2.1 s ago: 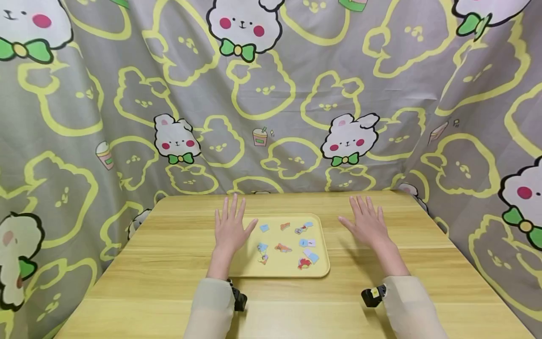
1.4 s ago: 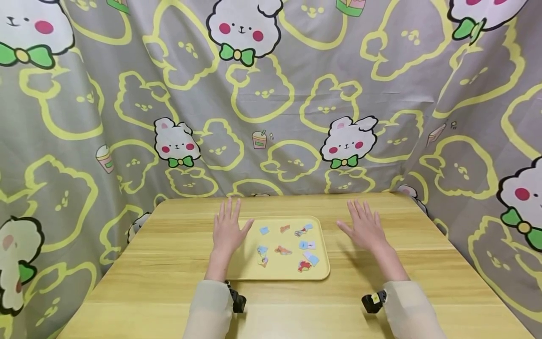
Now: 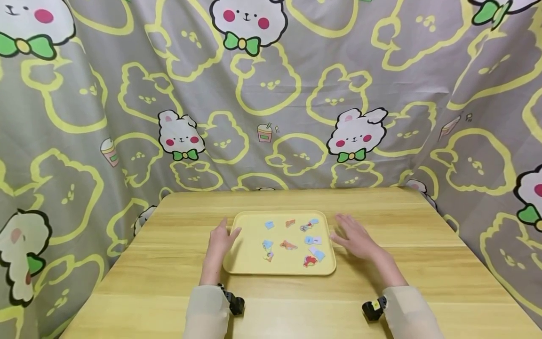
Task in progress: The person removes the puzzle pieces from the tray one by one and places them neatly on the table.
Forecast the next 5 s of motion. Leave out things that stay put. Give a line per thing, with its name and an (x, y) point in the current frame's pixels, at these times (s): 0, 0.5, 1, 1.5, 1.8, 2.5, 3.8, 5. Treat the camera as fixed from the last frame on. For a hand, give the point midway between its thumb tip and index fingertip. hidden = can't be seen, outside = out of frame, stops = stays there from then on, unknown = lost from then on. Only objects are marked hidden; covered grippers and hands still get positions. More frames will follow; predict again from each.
blue and white rabbit puzzle piece: (313, 240) (313, 240) (313, 240) (313, 240) (313, 240) (313, 240) (311, 239) (311, 228)

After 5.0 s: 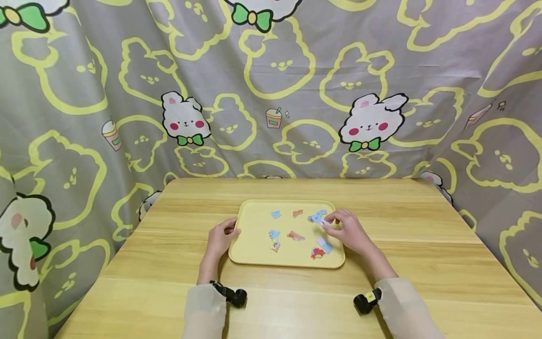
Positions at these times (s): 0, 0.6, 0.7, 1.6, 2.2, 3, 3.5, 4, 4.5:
blue and white rabbit puzzle piece: (320, 220) (322, 220) (324, 219) (335, 219) (344, 220) (356, 221) (358, 223) (357, 226) (358, 229)
right hand: (325, 226) (327, 225) (328, 225) (340, 225) (348, 226) (362, 228) (364, 230) (363, 232) (364, 235)

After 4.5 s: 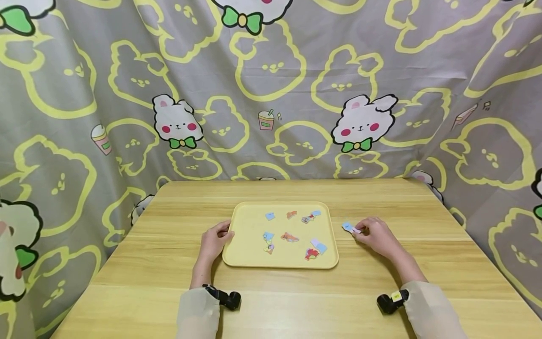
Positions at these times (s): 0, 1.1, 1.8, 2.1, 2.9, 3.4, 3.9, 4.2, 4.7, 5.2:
right hand: (357, 234) (355, 234) (356, 231) (352, 231) (340, 233) (329, 237) (322, 241) (319, 244) (316, 249) (316, 249)

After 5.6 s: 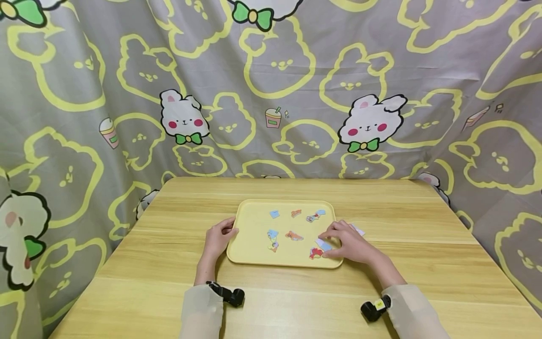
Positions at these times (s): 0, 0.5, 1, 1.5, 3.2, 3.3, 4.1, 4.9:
light blue and pink puzzle piece: (324, 244) (324, 244) (324, 244) (324, 242) (338, 233) (341, 232) (355, 230) (373, 230)
right hand: (321, 249) (321, 249) (321, 249) (321, 245) (338, 235) (341, 235) (356, 233) (373, 232)

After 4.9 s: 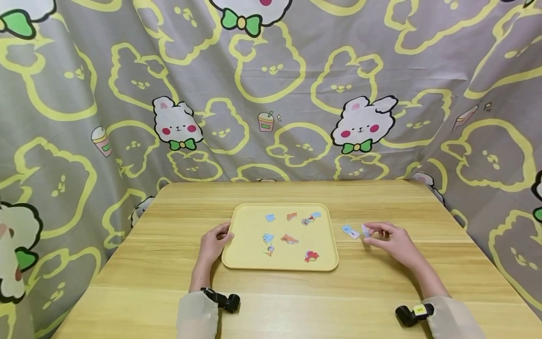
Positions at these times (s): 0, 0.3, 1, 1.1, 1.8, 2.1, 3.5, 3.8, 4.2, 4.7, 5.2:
right hand: (367, 234) (372, 234) (374, 232) (375, 231) (374, 234) (373, 236) (374, 236) (374, 233) (370, 230) (361, 227) (352, 225)

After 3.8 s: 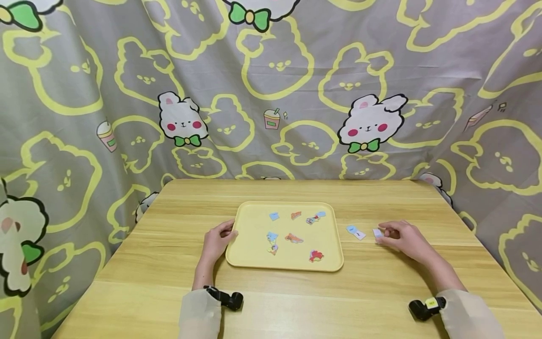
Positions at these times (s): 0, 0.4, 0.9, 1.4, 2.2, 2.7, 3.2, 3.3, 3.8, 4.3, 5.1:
right hand: (380, 234) (377, 231) (367, 228) (358, 226) (337, 222) (326, 221) (320, 221) (320, 222) stops

